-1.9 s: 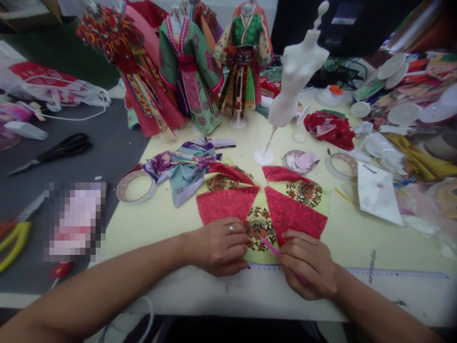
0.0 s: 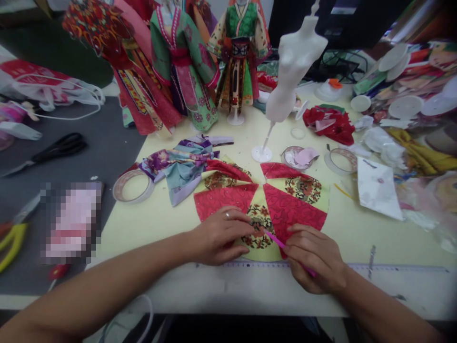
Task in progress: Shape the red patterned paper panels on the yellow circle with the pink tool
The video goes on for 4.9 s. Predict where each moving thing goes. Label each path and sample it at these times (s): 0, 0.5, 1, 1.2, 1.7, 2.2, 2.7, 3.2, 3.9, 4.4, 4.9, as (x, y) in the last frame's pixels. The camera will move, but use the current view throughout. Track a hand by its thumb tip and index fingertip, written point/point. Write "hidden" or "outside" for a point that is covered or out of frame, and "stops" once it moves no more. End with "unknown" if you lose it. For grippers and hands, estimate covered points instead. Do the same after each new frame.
pink pen-shaped tool: (289, 252) (289, 247) (291, 239) (291, 232) (292, 227) (263, 236) (274, 242) (276, 259) (263, 225) (258, 225) (259, 229)
left hand: (248, 251)/(260, 233) (238, 215)/(247, 216) (238, 213)/(242, 212) (238, 213)/(241, 215) (237, 223)/(240, 225) (240, 226)/(242, 231) (246, 230)/(247, 233) (243, 222)/(241, 227) (249, 231)/(252, 234) (251, 238)/(257, 239) (250, 237)/(253, 242)
right hand: (290, 255)/(285, 256) (291, 252)/(285, 251) (293, 244)/(287, 242) (295, 239)/(288, 236) (295, 237)/(286, 233) (266, 249)/(256, 246) (277, 256)/(264, 246) (283, 279)/(269, 261) (261, 240)/(254, 232) (257, 238)/(249, 233) (255, 236)/(254, 238)

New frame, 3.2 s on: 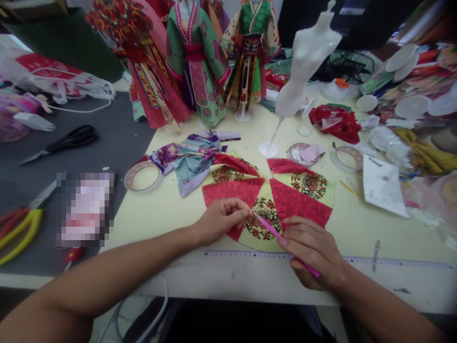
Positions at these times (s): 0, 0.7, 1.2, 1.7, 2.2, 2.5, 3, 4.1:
pink pen-shaped tool: (286, 244) (272, 214) (266, 215) (266, 219) (266, 223) (264, 226) (272, 219) (269, 215)
left hand: (252, 211)/(250, 217) (258, 220)/(260, 224) (260, 227)/(265, 228) (258, 226)/(261, 231) (254, 231)/(255, 235) (252, 231)/(250, 240) (254, 236)/(247, 242) (257, 221)/(258, 204)
right hand: (293, 262)/(279, 246) (269, 229)/(264, 220) (264, 228)/(258, 222) (263, 226)/(262, 227) (263, 229)/(264, 235) (262, 231)/(261, 235) (267, 224)/(266, 228) (266, 227)/(260, 220)

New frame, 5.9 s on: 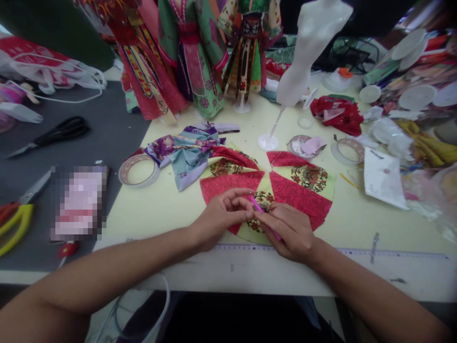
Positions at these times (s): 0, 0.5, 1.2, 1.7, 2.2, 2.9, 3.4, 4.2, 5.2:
pink pen-shaped tool: (264, 216) (273, 213) (283, 224) (285, 228) (285, 231) stops
left hand: (255, 214)/(254, 193) (253, 209)/(252, 190) (251, 207)/(250, 189) (251, 205)/(249, 189) (250, 204)/(249, 188) (250, 204)/(248, 189) (250, 205)/(249, 190) (250, 205)/(250, 190) (248, 201)/(250, 192)
right hand: (264, 224)/(254, 214) (272, 223)/(263, 215) (286, 233)/(274, 225) (288, 237)/(275, 228) (288, 240)/(276, 232) (284, 240)/(273, 232) stops

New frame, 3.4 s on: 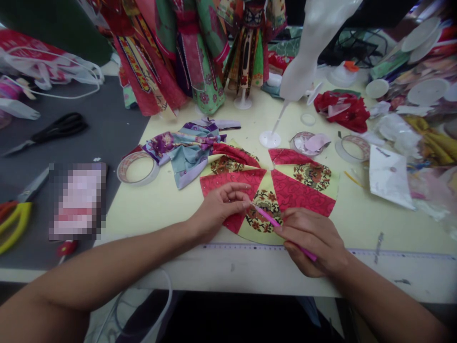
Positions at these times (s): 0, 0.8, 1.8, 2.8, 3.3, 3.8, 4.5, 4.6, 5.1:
pink pen-shaped tool: (283, 231) (282, 232) (285, 232) (295, 217) (272, 213) (269, 212) (286, 195) (284, 197) (284, 204)
left hand: (251, 204)/(250, 188) (251, 204)/(251, 189) (250, 200)/(251, 190) (245, 195)/(248, 190) (249, 217)/(240, 222) (240, 200)/(238, 201) (241, 204)/(240, 206) (245, 209)/(243, 212) (252, 249)/(243, 246)
right hand: (288, 241)/(275, 232) (283, 243)/(273, 234) (285, 240)/(275, 232) (295, 221)/(286, 217) (272, 220)/(266, 213) (270, 220)/(263, 213) (291, 192)/(287, 194) (290, 192)/(289, 195) (285, 197)/(288, 202)

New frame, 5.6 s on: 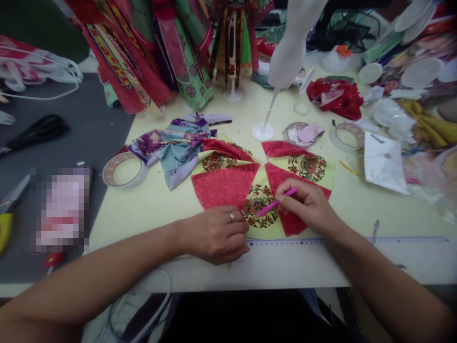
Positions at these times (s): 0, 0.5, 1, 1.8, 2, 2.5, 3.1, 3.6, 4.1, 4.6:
left hand: (247, 249)/(235, 245) (248, 248)/(236, 243) (248, 246)/(237, 243) (248, 245)/(236, 241) (248, 245)/(237, 241) (248, 242)/(238, 239) (247, 241)/(240, 238) (247, 239)/(241, 237) stops

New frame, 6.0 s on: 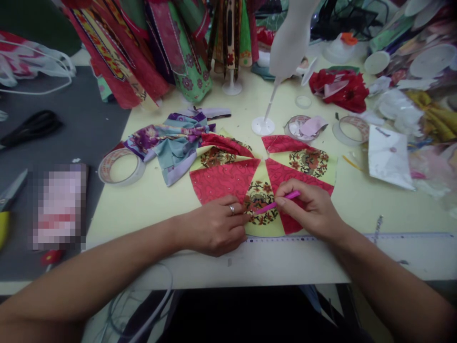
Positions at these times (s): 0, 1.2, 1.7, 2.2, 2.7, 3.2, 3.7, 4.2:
right hand: (278, 200)/(279, 203) (274, 197)/(278, 202) (273, 190)/(279, 197) stops

